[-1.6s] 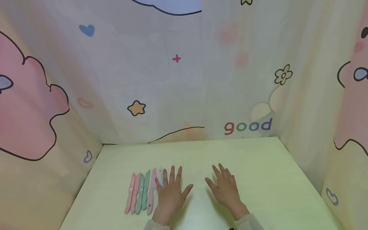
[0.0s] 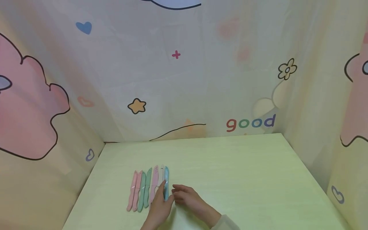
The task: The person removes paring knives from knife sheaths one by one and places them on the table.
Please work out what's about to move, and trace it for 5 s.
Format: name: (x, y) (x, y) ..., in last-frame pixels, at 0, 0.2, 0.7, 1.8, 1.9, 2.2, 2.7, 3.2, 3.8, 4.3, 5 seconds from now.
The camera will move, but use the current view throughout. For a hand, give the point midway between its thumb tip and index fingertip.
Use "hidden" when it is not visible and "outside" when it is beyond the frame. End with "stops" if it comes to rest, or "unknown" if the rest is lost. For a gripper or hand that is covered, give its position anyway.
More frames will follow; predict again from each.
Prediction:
blue paring knife: (167, 190) (167, 190) (167, 190) (171, 188) (173, 188) (177, 186) (180, 187) (187, 189) (195, 190) (198, 189) (203, 191)
blue knife sheath: (167, 175) (167, 175) (167, 175) (169, 177) (172, 175) (180, 174) (178, 170) (184, 170) (193, 173) (196, 172) (201, 173)
left hand: (171, 182) (172, 183) (173, 182) (178, 186) (178, 186) (179, 185) (182, 185) (186, 185) (196, 189) (199, 189) (204, 191)
right hand: (176, 184) (174, 184) (173, 184) (177, 189) (178, 189) (182, 186) (185, 185) (190, 184) (195, 185) (198, 185) (203, 186)

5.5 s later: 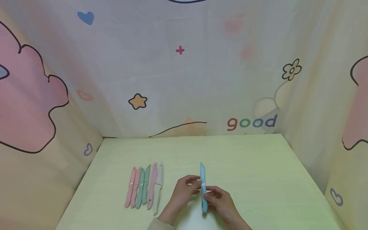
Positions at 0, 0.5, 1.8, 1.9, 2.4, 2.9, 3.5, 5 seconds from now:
blue knife sheath: (203, 174) (202, 175) (203, 174) (203, 174) (202, 174) (202, 173) (202, 171) (193, 167)
left hand: (201, 175) (202, 171) (202, 169) (202, 170) (202, 169) (202, 167) (202, 166) (193, 163)
right hand: (204, 186) (203, 188) (203, 188) (203, 188) (203, 188) (204, 190) (203, 192) (203, 194)

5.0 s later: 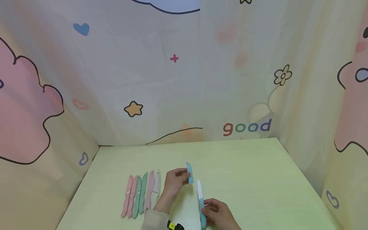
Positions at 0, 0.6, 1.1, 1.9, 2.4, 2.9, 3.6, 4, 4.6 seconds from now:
blue paring knife: (201, 204) (205, 199) (205, 196) (207, 194) (207, 194) (208, 194) (212, 191) (214, 188) (216, 186)
blue knife sheath: (190, 173) (196, 186) (199, 193) (202, 197) (203, 198) (203, 197) (207, 193) (208, 190) (209, 184)
left hand: (190, 169) (197, 179) (200, 186) (202, 191) (203, 191) (204, 191) (206, 189) (209, 188) (209, 183)
right hand: (201, 200) (204, 195) (205, 192) (206, 190) (207, 190) (207, 192) (210, 189) (212, 187) (214, 184)

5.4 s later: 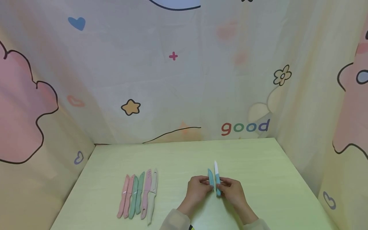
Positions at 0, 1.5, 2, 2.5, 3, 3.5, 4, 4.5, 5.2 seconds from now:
blue paring knife: (218, 179) (217, 171) (218, 171) (218, 171) (219, 171) (219, 171) (219, 171) (218, 168) (220, 171)
blue knife sheath: (211, 178) (213, 171) (214, 171) stops
left hand: (211, 178) (211, 170) (214, 173) (215, 174) (215, 175) (214, 175) (213, 176) (208, 172) (197, 180)
right hand: (216, 177) (216, 169) (217, 169) (219, 169) (219, 169) (220, 169) (221, 169) (213, 169) (198, 179)

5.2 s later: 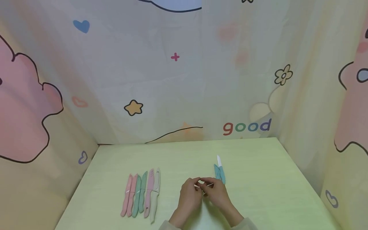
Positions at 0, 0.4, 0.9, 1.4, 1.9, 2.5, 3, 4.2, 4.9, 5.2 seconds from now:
cream-white paring knife with sheath: (155, 194) (155, 194) (155, 194) (155, 194) (155, 194) (156, 193) (158, 192) (161, 192) (170, 190) (174, 189)
left hand: (199, 179) (190, 184) (179, 189) (164, 188) (157, 191) (157, 194) (158, 194) (162, 193) (170, 190) (175, 189)
right hand: (201, 178) (191, 182) (181, 187) (174, 192) (167, 196) (163, 199) (163, 198) (166, 195) (173, 189) (177, 190)

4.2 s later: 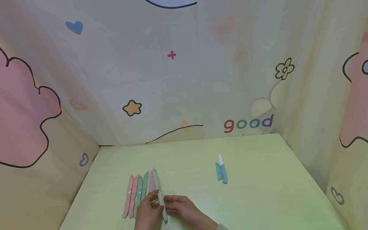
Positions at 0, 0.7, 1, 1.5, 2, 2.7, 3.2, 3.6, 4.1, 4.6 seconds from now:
cream-white paring knife with sheath: (160, 194) (169, 192) (174, 191) (180, 189) (187, 189) (193, 189) (195, 189) (197, 190) (198, 193) (199, 193)
left hand: (163, 193) (171, 190) (176, 190) (181, 189) (187, 189) (193, 189) (195, 187) (194, 181) (196, 171) (198, 170)
right hand: (167, 196) (174, 189) (178, 190) (183, 188) (188, 188) (194, 188) (197, 188) (198, 189) stops

